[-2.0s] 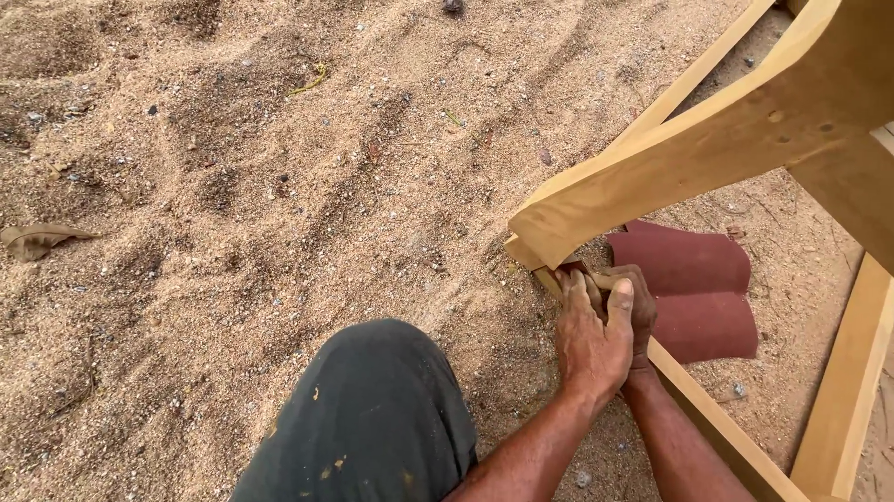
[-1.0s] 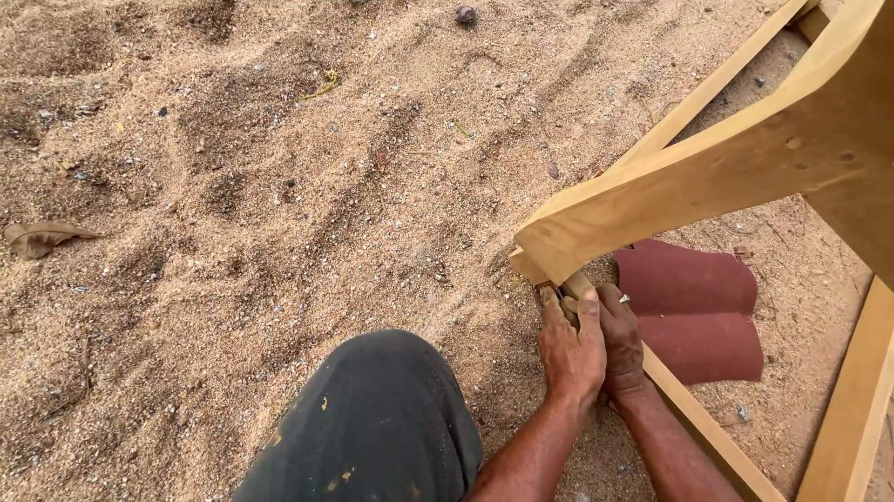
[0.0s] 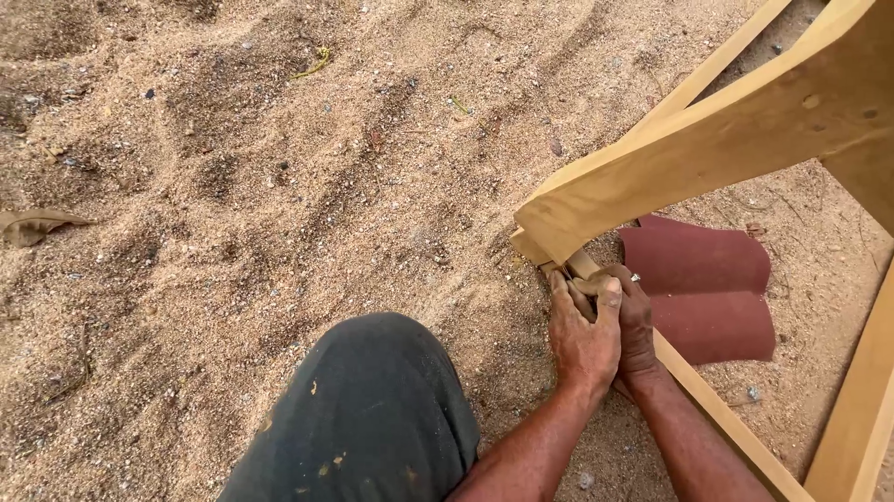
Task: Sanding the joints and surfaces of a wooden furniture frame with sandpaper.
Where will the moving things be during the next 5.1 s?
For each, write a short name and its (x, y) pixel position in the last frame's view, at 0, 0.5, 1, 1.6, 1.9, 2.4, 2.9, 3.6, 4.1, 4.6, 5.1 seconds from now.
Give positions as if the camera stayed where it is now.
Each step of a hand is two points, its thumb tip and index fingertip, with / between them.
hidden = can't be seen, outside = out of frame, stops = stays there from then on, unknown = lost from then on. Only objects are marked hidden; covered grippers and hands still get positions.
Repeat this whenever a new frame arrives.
small folded piece of red sandpaper: (566, 278) (568, 278) (567, 276) (570, 288) (579, 285) (578, 294) (568, 290) (596, 307) (598, 302) (564, 290) (572, 290)
left hand: (614, 282)/(552, 277) (612, 282)/(547, 274) (616, 285)/(549, 275) (614, 292)/(550, 282) (624, 292)/(559, 278) (620, 296)/(562, 294) (605, 289)/(551, 290) (642, 314)/(573, 299) (643, 306)/(578, 298) (587, 290)/(543, 285) (598, 296)/(551, 281)
right hand: (566, 294)/(576, 285) (565, 294)/(573, 285) (563, 294)/(575, 292) (570, 305)/(580, 297) (578, 309)/(589, 300) (584, 314)/(591, 310) (576, 308)/(585, 307) (606, 336)/(610, 322) (610, 329)/(613, 314) (575, 311)/(579, 304) (579, 315)/(587, 304)

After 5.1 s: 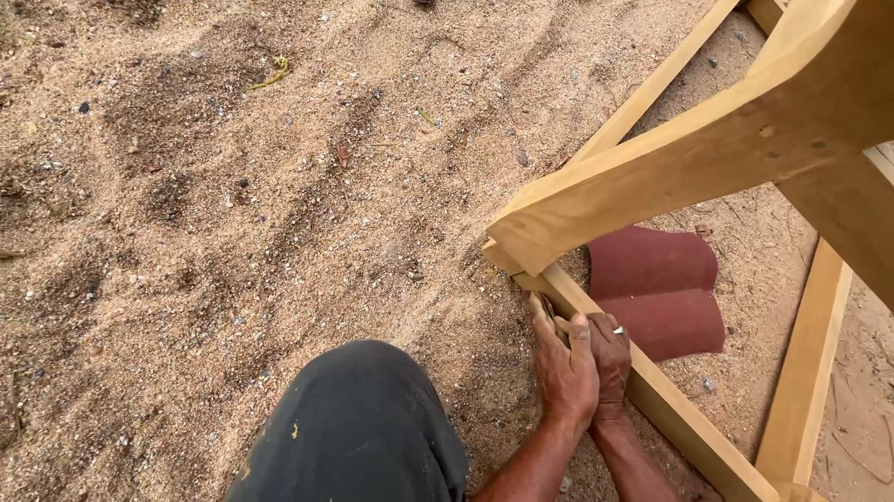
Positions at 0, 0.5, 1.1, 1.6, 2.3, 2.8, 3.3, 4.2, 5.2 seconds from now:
small folded piece of red sandpaper: (550, 308) (555, 312) (543, 301) (541, 291) (541, 291) (538, 290) (548, 288) stops
left hand: (577, 316)/(531, 299) (581, 321)/(534, 304) (569, 310)/(524, 299) (563, 298)/(518, 286) (559, 295)/(518, 290) (553, 293)/(517, 292) (564, 298)/(523, 291) (565, 293)/(523, 289) (577, 286)/(523, 284)
right hand: (557, 332)/(565, 321) (562, 340)/(569, 329) (555, 321)/(570, 320) (549, 312)/(567, 315) (548, 313)/(565, 311) (556, 315)/(559, 303) (557, 308)/(570, 309) (556, 312)/(570, 310) (557, 301)/(570, 301)

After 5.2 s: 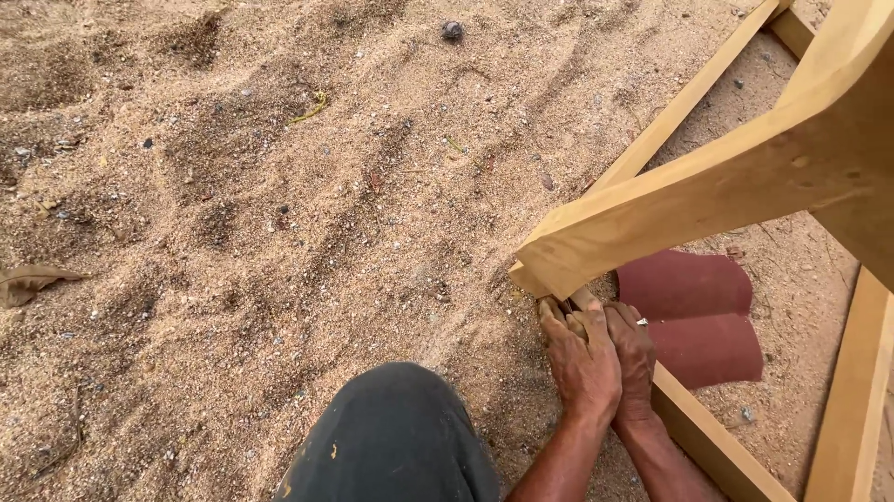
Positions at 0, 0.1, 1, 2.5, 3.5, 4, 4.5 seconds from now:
small folded piece of red sandpaper: (566, 307) (561, 303) (560, 303) (561, 299) (555, 298) (551, 300) (579, 324)
left hand: (594, 304)/(541, 303) (581, 303)/(532, 307) (585, 306)/(534, 303) (575, 307)/(534, 305) (569, 311)/(529, 303) (565, 314)/(528, 304) (595, 335)/(555, 324)
right hand: (576, 320)/(589, 320) (575, 324)/(585, 319) (569, 324)/(583, 314) (568, 326)/(583, 321) (561, 324)/(576, 319) (556, 328)/(570, 322) (590, 350)/(603, 347)

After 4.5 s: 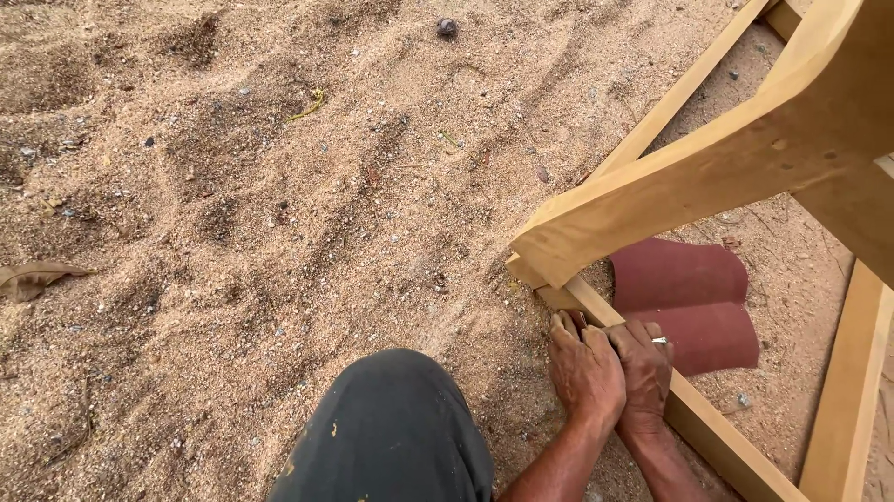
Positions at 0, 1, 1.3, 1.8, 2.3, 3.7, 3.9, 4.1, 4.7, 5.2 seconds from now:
small folded piece of red sandpaper: (577, 319) (566, 296) (607, 337) (605, 330) (609, 325) (559, 300) stops
left hand: (593, 329)/(553, 319) (579, 302)/(537, 298) (627, 350)/(573, 329) (637, 358)/(576, 325) (641, 351)/(579, 319) (574, 308)/(529, 302) (569, 308)/(528, 305) (573, 310)/(531, 306) stops
right hand: (588, 344)/(601, 341) (577, 312)/(590, 300) (622, 354)/(637, 354) (616, 350)/(634, 351) (616, 348)/(637, 347) (568, 329)/(580, 319) (564, 327)/(575, 316) (568, 332)/(577, 319) stops

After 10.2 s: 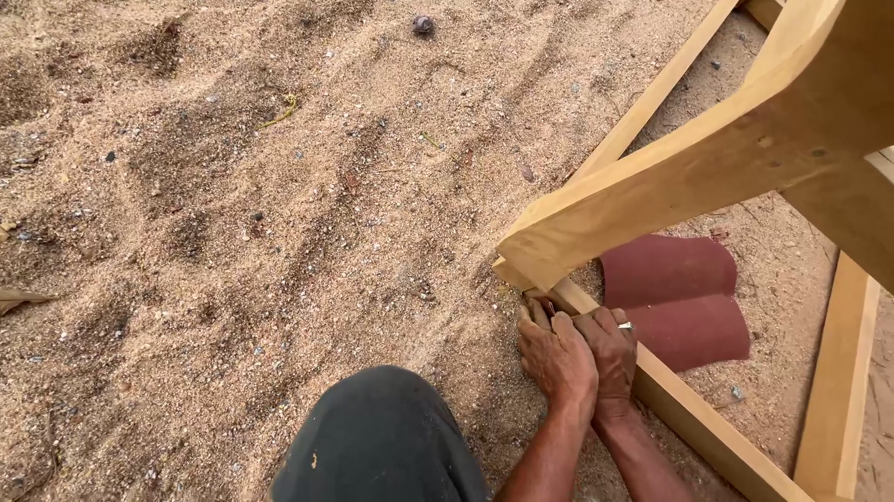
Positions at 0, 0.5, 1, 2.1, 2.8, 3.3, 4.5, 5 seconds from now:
small folded piece of red sandpaper: (548, 305) (581, 316) (557, 300) (576, 303) outside outside (669, 497) (668, 488)
left hand: (560, 314)/(520, 311) (604, 326)/(559, 314) (570, 306)/(530, 302) (598, 312)/(551, 299) outside/(742, 471) (613, 360)/(536, 308) (593, 330)/(614, 295) (568, 295)/(591, 269)
right hand: (551, 335)/(567, 327) (595, 343)/(613, 336) (572, 327)/(584, 320) (589, 325)/(605, 319) outside outside outside/(656, 495) outside/(653, 485)

